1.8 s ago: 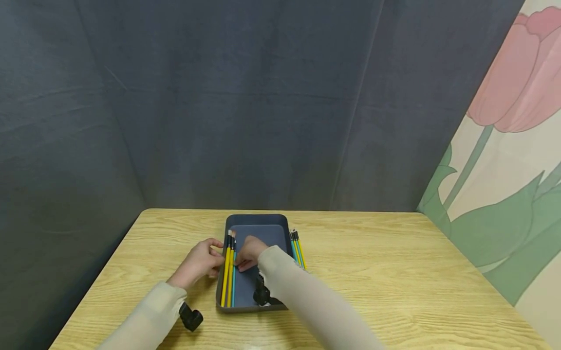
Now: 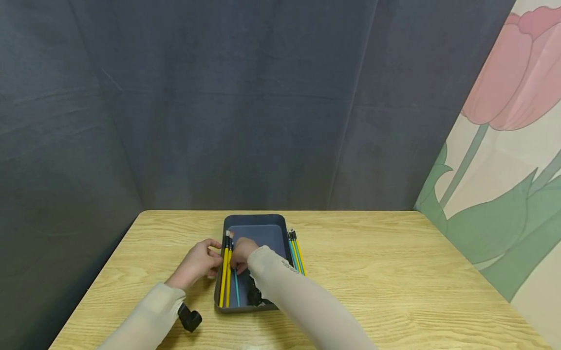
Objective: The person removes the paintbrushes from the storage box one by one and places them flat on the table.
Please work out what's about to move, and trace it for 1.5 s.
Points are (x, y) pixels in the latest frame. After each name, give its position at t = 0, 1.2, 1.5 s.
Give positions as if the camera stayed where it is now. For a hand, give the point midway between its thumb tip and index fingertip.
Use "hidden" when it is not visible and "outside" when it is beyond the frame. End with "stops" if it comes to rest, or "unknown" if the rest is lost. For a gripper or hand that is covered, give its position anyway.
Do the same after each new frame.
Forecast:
thin teal paintbrush: (236, 272) (238, 267) (244, 257)
right hand: (240, 265) (242, 251) (248, 242)

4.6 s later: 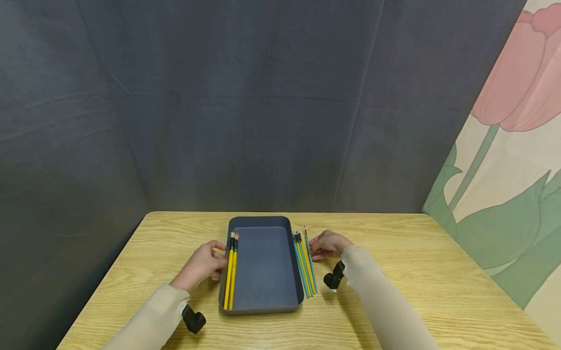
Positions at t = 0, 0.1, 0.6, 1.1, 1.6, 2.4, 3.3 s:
right hand: (314, 249) (314, 249) (314, 250) (316, 245) (310, 232) (282, 230) (247, 251)

